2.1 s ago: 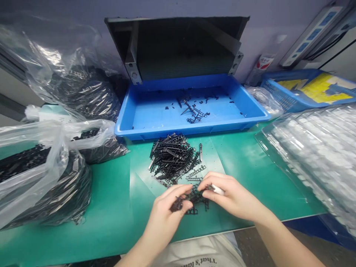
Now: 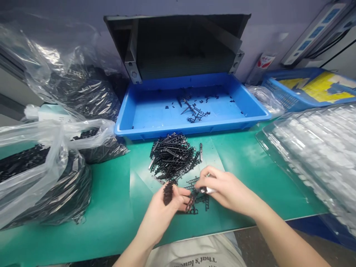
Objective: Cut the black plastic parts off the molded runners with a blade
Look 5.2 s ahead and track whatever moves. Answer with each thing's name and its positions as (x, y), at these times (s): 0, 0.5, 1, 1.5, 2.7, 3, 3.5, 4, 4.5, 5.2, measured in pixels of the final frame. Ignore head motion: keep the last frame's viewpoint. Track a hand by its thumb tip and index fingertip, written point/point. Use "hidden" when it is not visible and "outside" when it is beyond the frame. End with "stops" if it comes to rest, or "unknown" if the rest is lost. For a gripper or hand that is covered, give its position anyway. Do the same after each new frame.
white-handled craft knife: (210, 190) (196, 201) (195, 205) (216, 178) (199, 203) (199, 204) (212, 198) (228, 196) (214, 199) (201, 206)
bunch of black plastic strips: (168, 194) (169, 199) (170, 200) (171, 198) (173, 198) (174, 198) (170, 195) (171, 195) (178, 200) (178, 201)
black plastic strip: (192, 200) (185, 195) (185, 196) hidden hidden hidden hidden hidden hidden hidden
black plastic strip: hidden hidden hidden hidden hidden hidden hidden (210, 194) (193, 207) (190, 197)
left hand: (184, 193)/(183, 196) (189, 196)/(185, 196) (189, 198)/(185, 202) (187, 194)/(184, 195) (191, 199)/(188, 203) (190, 199)/(189, 207) (185, 193)/(181, 204) (188, 194)/(183, 199) (193, 196)/(191, 197) (194, 201)/(189, 207)
right hand: (206, 186)/(195, 189) (196, 202)/(183, 194) (196, 205)/(183, 196) (208, 180)/(202, 169) (199, 204)/(186, 193) (199, 205)/(186, 194) (206, 195)/(201, 182) (211, 194)/(209, 199) (202, 199)/(195, 192) (202, 205)/(189, 194)

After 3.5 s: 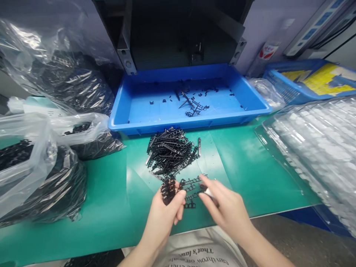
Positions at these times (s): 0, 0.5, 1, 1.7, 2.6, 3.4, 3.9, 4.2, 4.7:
white-handled craft knife: (210, 193) (226, 190) (212, 193) (199, 201) (202, 189) (199, 191) (207, 194) (197, 214) (194, 217)
bunch of black plastic strips: (168, 191) (169, 190) (176, 195) (176, 196) (150, 186) (158, 187) (169, 202) (168, 206) (166, 207)
black plastic strip: hidden (209, 189) (191, 202) (188, 192) hidden hidden hidden hidden hidden
black plastic strip: hidden hidden hidden hidden (181, 194) (182, 205) (182, 208) (185, 213) (183, 214)
left hand: (183, 188)/(179, 199) (186, 189)/(181, 194) (192, 191)/(189, 192) (192, 196)/(187, 201) (167, 183)/(162, 189) (173, 187)/(169, 190) (189, 205)/(183, 201) (187, 208)/(183, 205) (186, 210)/(182, 206)
right hand: (204, 190)/(199, 177) (209, 188)/(207, 193) (200, 194)/(193, 187) (200, 200)/(187, 189) (199, 186)/(193, 187) (193, 191)/(187, 190) (197, 197)/(188, 186) (197, 214)/(184, 204) (194, 219)/(181, 205)

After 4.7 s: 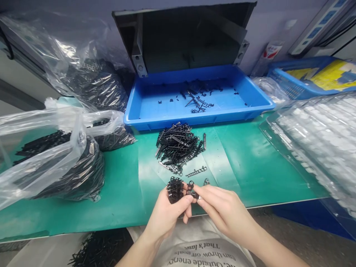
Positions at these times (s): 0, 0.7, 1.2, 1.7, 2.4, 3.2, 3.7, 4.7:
white-handled craft knife: (200, 198) (205, 188) (217, 187) (212, 182) (205, 190) (211, 172) (212, 186) (205, 190)
bunch of black plastic strips: (175, 190) (172, 184) (178, 183) (188, 187) (182, 184) (179, 182) (186, 184) (183, 184)
black plastic strip: hidden hidden (202, 196) (199, 193) (195, 183) hidden hidden hidden
black plastic strip: (196, 172) (196, 172) (196, 172) (196, 172) (196, 172) (196, 172) (196, 186) (196, 181)
left hand: (193, 192)/(189, 191) (189, 181)/(183, 183) (192, 184)/(189, 182) (203, 194)/(201, 194) (198, 186)/(196, 193) (195, 181)/(192, 183) (201, 188)/(199, 188) (199, 185)/(197, 196)
right hand: (200, 199)/(188, 189) (202, 187)/(196, 174) (206, 187)/(201, 187) (197, 185)/(201, 187) (204, 191)/(193, 180) (204, 174)/(201, 164) (211, 184)/(197, 185) (206, 190)/(193, 181)

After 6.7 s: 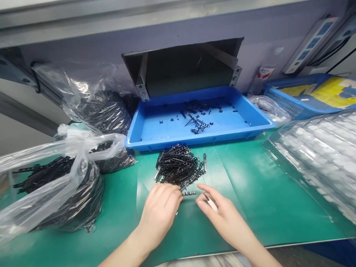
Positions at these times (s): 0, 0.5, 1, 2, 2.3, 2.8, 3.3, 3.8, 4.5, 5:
white-handled craft knife: (212, 205) (214, 211) (199, 219) (204, 213) (212, 217) (208, 209) (197, 217) (195, 219) (199, 211) (219, 185)
bunch of black plastic strips: (188, 194) (193, 209) (189, 210) (176, 199) (171, 184) (173, 226) (169, 218) (171, 220) (162, 212) (163, 209)
black plastic strip: hidden hidden hidden hidden (179, 176) (189, 215) (186, 209) (187, 210) hidden hidden
left hand: (180, 199)/(183, 199) (192, 214)/(193, 210) (192, 214)/(190, 212) (179, 198)/(179, 199) (173, 183)/(173, 182) (190, 223)/(185, 222) (187, 215)/(185, 212) (187, 216)/(186, 214) (174, 203)/(172, 210) (179, 198)/(184, 203)
right hand: (200, 199)/(194, 191) (199, 209)/(191, 194) (198, 222)/(185, 206) (202, 215)/(194, 198) (201, 210)/(194, 199) (191, 204)/(194, 216) (197, 219)/(182, 207) (196, 222)/(182, 205) (192, 205)/(188, 193) (201, 181)/(205, 196)

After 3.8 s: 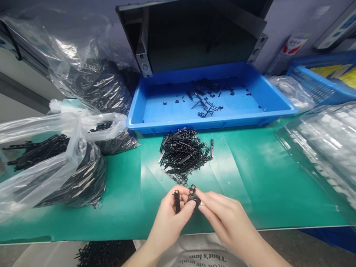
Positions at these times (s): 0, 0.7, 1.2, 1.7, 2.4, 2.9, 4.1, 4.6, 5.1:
white-handled craft knife: (202, 203) (206, 196) (227, 172) (225, 198) (207, 201) (202, 181) (204, 202) (203, 202) (208, 188)
bunch of black plastic strips: (177, 202) (168, 194) (168, 191) (181, 202) (181, 205) (162, 195) (179, 197) (181, 198) (172, 194)
black plastic strip: hidden hidden (211, 161) (196, 188) (196, 191) hidden hidden hidden hidden
left hand: (193, 199)/(192, 197) (180, 187)/(177, 193) (185, 183)/(190, 187) (201, 192)/(201, 192) (197, 196)/(196, 202) (175, 185)/(173, 193) (195, 196)/(196, 195) (195, 197)/(191, 204) (184, 189)/(184, 194)
right hand: (202, 205)/(188, 189) (198, 190)/(194, 178) (208, 167)/(211, 181) (211, 196)/(202, 190) (208, 202)/(191, 190) (196, 178)/(190, 165) (205, 203)/(191, 190) (204, 203)/(191, 190) (202, 184)/(197, 171)

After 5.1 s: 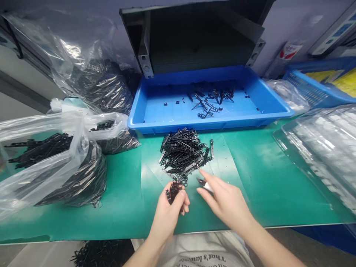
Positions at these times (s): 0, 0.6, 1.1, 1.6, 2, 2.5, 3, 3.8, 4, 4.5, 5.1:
white-handled craft knife: (208, 187) (210, 181) (219, 198) (211, 202) (209, 206) (203, 199) (202, 200) (220, 160) (229, 186) (220, 198) (205, 201)
bunch of black plastic strips: (173, 193) (164, 186) (171, 191) (181, 217) (178, 201) (176, 196) (177, 196) (170, 189) (177, 188) (182, 192) (180, 197)
black plastic strip: hidden (190, 181) (199, 192) (194, 201) (192, 195) (190, 189) (192, 190) hidden hidden hidden hidden
black plastic strip: hidden hidden hidden hidden hidden hidden hidden (208, 155) (209, 178) (195, 198) (194, 192)
left hand: (185, 188)/(184, 193) (179, 182)/(177, 189) (187, 186)/(183, 195) (191, 208)/(199, 206) (194, 200)/(192, 203) (194, 194)/(189, 191) (195, 195)/(189, 196) (186, 187)/(184, 185) (193, 185)/(191, 190) (198, 193)/(197, 194) (197, 198)/(195, 199)
right hand: (202, 183)/(197, 170) (202, 178)/(194, 182) (200, 185)/(204, 193) (191, 197)/(200, 204) (190, 197)/(191, 196) (203, 200)/(190, 187) (203, 201)/(189, 188) (210, 162)/(214, 172) (209, 182)/(215, 197) (206, 196)/(201, 191) (205, 203)/(192, 190)

